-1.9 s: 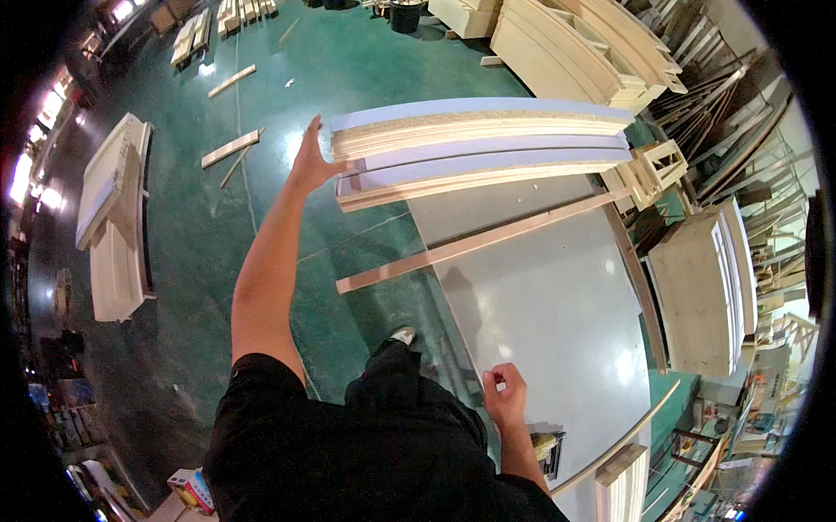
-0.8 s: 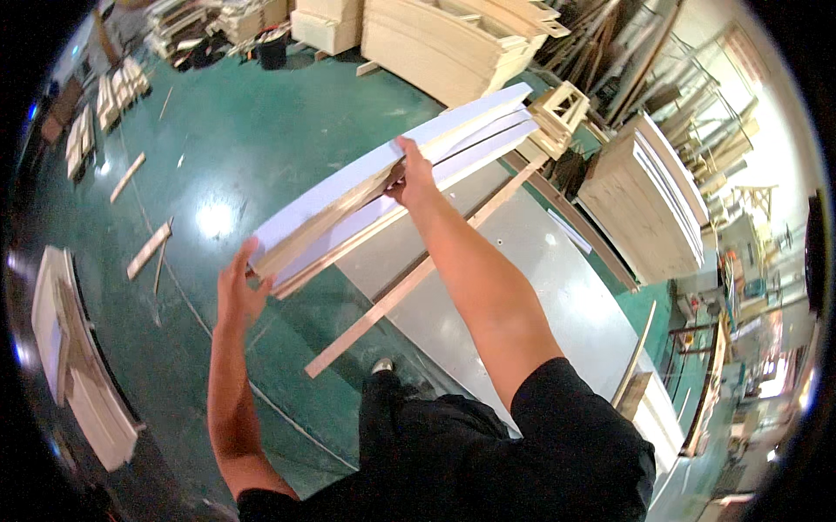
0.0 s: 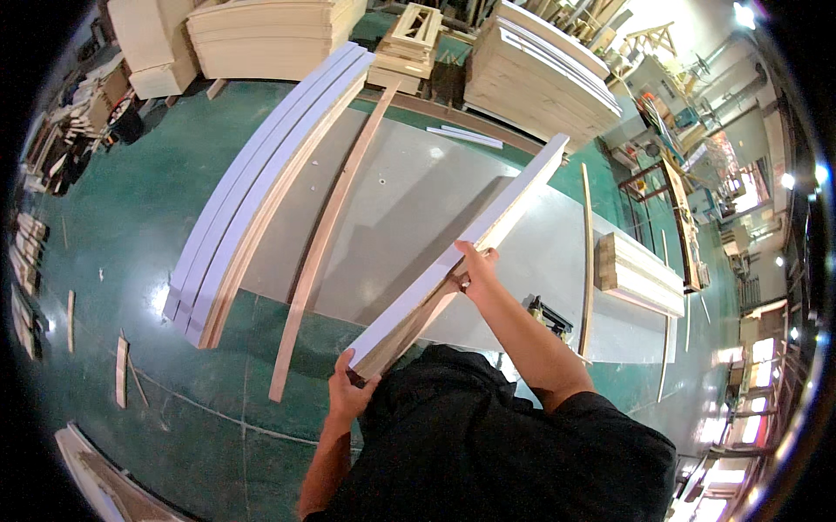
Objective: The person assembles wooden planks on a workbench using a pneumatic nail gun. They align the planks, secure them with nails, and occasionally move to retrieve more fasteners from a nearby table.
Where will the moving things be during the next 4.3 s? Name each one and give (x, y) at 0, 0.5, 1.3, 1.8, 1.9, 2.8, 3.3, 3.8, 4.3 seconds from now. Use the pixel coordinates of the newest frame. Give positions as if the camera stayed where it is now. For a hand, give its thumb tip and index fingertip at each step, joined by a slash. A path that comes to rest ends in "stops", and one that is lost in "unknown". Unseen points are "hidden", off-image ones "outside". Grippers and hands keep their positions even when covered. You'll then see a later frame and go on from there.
bundle of long wooden planks: (468, 254) (459, 262) (473, 254) (473, 254) (473, 254) (485, 241) stops
thin white-faced chipboard strip: hidden hidden (444, 236) (483, 276) (479, 281) hidden hidden hidden hidden
left hand: (378, 379)/(349, 350) (379, 369)/(349, 335) (328, 345)/(319, 326) (370, 418)/(365, 407) (377, 410)/(369, 404) (355, 392)/(342, 390) (349, 394)/(341, 394) stops
right hand: (458, 243)/(485, 247) (444, 260)/(491, 257) (461, 240)/(452, 213) (483, 290)/(479, 284) (481, 292)/(477, 287) (546, 177)/(556, 175) (543, 178)/(545, 180) stops

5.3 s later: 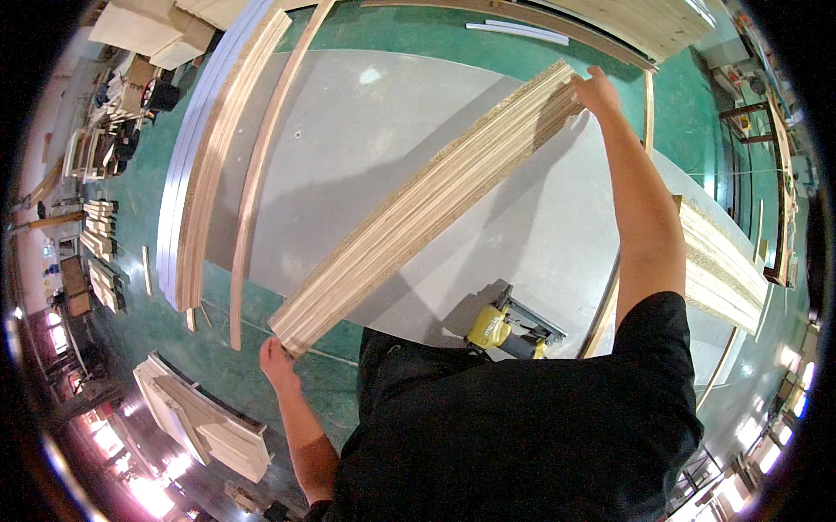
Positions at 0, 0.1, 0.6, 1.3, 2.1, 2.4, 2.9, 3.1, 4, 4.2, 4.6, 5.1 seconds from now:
left hand: (279, 340)/(278, 335) (274, 318)/(274, 312) (272, 324)/(276, 323) (271, 323)/(275, 323) (279, 328)/(285, 329) (282, 333)/(288, 334) (281, 331)/(289, 333) (279, 331)/(288, 332) (280, 332)/(288, 334) (277, 329)/(285, 331) (269, 317)/(271, 317) (272, 318)/(274, 318)
right hand: (572, 75)/(587, 72) (575, 70)/(586, 67) (558, 62)/(569, 71) (556, 63)/(567, 66) (567, 73)/(579, 80) (567, 74)/(580, 84) (568, 79)/(581, 87) (568, 78)/(580, 88) (569, 77)/(582, 86) (570, 75)/(585, 81) (561, 65)/(566, 64) (561, 64)/(571, 70)

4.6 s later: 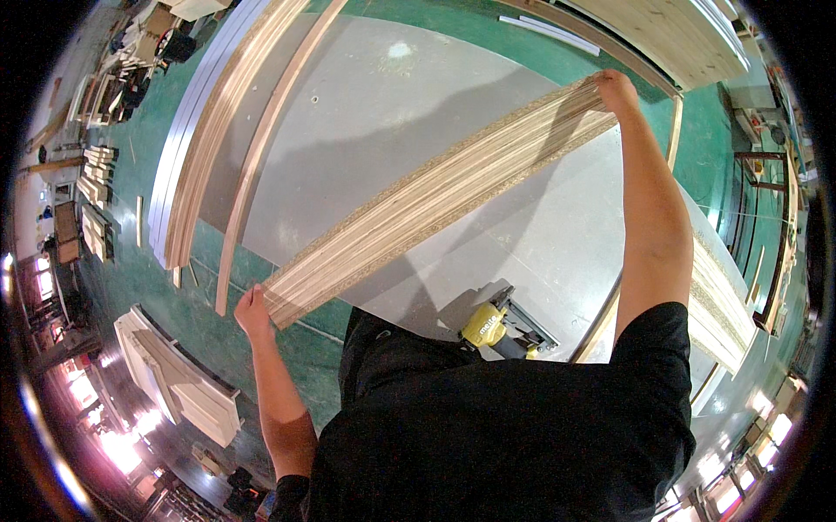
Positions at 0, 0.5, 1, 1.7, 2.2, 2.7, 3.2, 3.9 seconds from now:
bundle of long wooden planks: (430, 194) (431, 195) (431, 195) (430, 194) (428, 197) (410, 211) (411, 212) (393, 217)
left hand: (257, 287)/(259, 287) (259, 288)/(261, 288) (259, 290)/(264, 293) (273, 316)/(276, 314) (276, 315)/(270, 314) (306, 314)/(297, 265) (296, 295)/(293, 252) (282, 265)/(290, 219)
right hand: (592, 75)/(597, 75) (592, 74)/(601, 82) (588, 77)/(600, 85) (608, 102)/(616, 113) (610, 95)/(627, 93) (528, 191)/(469, 131) (530, 202)/(485, 139) (535, 221)/(512, 165)

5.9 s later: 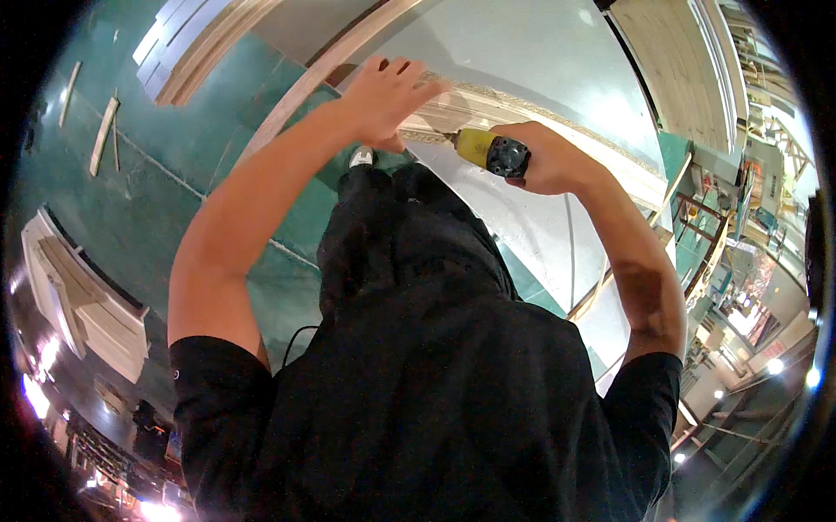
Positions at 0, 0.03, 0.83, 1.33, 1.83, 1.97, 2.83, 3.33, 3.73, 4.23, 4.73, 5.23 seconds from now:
bundle of long wooden planks: (503, 120) (501, 120) (495, 113) (494, 115) (485, 121) (482, 121) (482, 122) (481, 122) (519, 129) (557, 147) (549, 144) (541, 140)
yellow pneumatic nail gun: (491, 150) (490, 150) (481, 147) (506, 149) (494, 91) (493, 87) (488, 84) (483, 88) (556, 196) (607, 205) (602, 188) (603, 186)
left hand: (392, 139)/(443, 86) (392, 138)/(443, 86) (399, 140)/(446, 85) (400, 142)/(449, 78) (398, 142)/(424, 71) (400, 142)/(425, 73) (401, 143)/(427, 70) (398, 143)/(422, 75) (478, 203)/(497, 180) (528, 163)/(567, 122) (529, 163)/(556, 130) (533, 164)/(556, 132)
right hand: (509, 176)/(493, 148) (509, 175)/(490, 146) (505, 176)/(480, 137) (533, 176)/(512, 148) (520, 122)/(513, 97) (516, 119)/(508, 96) (509, 122)/(501, 80) (511, 126)/(500, 95) (563, 228)/(564, 204) (611, 217)/(608, 196) (602, 200)/(598, 181) (606, 200)/(599, 180)

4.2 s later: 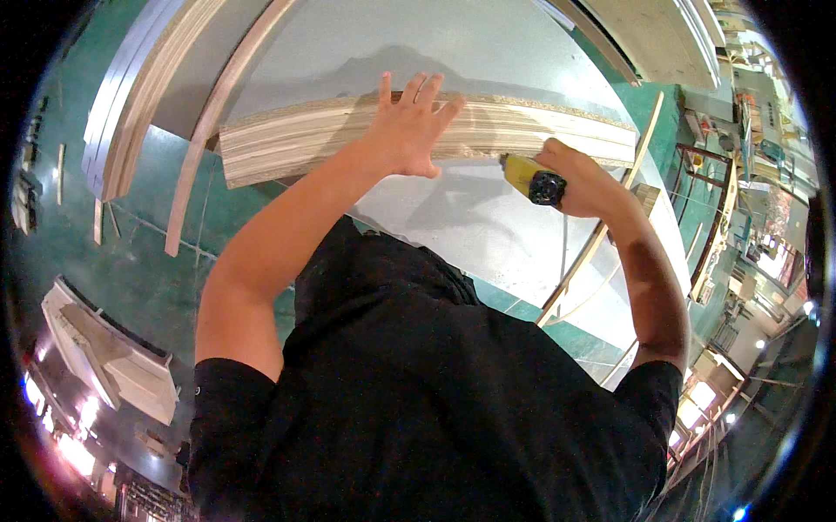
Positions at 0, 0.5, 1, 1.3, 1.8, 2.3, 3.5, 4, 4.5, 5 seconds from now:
bundle of long wooden planks: (447, 129) (440, 129) (428, 127) (429, 127) (428, 126) (427, 126) (466, 146) (485, 141) (486, 139) (499, 163)
yellow pneumatic nail gun: (533, 179) (516, 160) (516, 159) (513, 163) (516, 106) (509, 104) (613, 228) (623, 224) (631, 198) (621, 222)
left hand: (429, 156)/(458, 96) (434, 156)/(452, 109) (438, 155)/(452, 112) (439, 155)/(450, 112) (442, 155)/(451, 114) (440, 156)/(448, 118) (368, 200)/(393, 142) (409, 200)/(434, 138) (537, 168)/(564, 121) (537, 200)/(569, 163)
right hand: (549, 191)/(538, 166) (526, 174)/(515, 153) (530, 172)/(514, 151) (533, 176)/(514, 150) (535, 134)/(512, 96) (532, 132)/(507, 94) (610, 247)/(617, 220) (624, 242)/(626, 218) (641, 206)/(634, 186) (630, 228)/(621, 214)

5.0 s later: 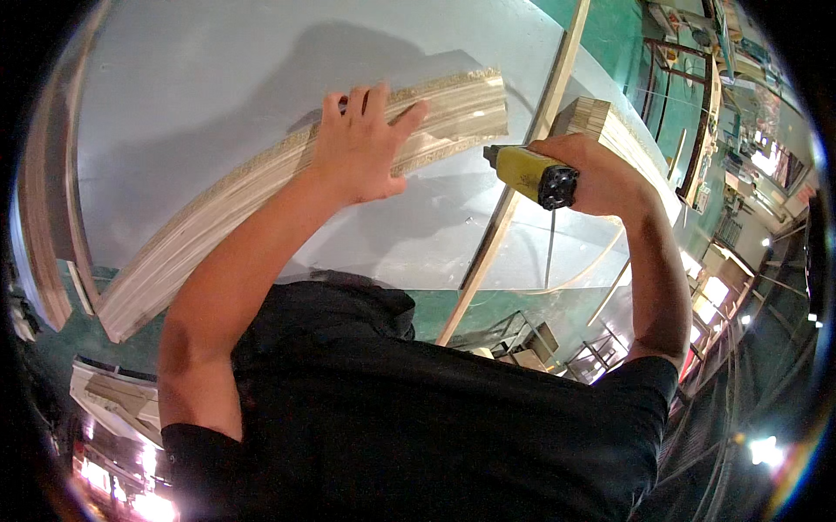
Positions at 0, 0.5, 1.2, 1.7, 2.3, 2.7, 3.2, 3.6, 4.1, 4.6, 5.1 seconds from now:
bundle of long wooden planks: (290, 167) (308, 195) (299, 197) (288, 200) (286, 205) (285, 205) (280, 214) (269, 211) (232, 244) (220, 231) (202, 226)
yellow pneumatic nail gun: (533, 175) (526, 207) (518, 196) (518, 194) (521, 143) (518, 142) (473, 265) (446, 237) (440, 267) stops
left hand: (393, 173)/(424, 106) (405, 204)/(441, 145) (404, 205)/(438, 146) (407, 204)/(440, 144) (408, 204)/(439, 143) (406, 206)/(441, 142) (366, 212)/(378, 151) (190, 296)/(167, 252) (173, 321)/(159, 267) (154, 320)/(147, 269) (150, 301)/(125, 273)
right hand: (549, 182)/(531, 161) (538, 209)/(523, 188) (530, 202)/(521, 189) (536, 199)/(524, 185) (546, 162)/(516, 123) (541, 153)/(522, 131) (489, 277)/(482, 245) (447, 270)/(466, 227) (376, 228)/(305, 164) (372, 170)/(341, 123) (335, 157)/(318, 102)

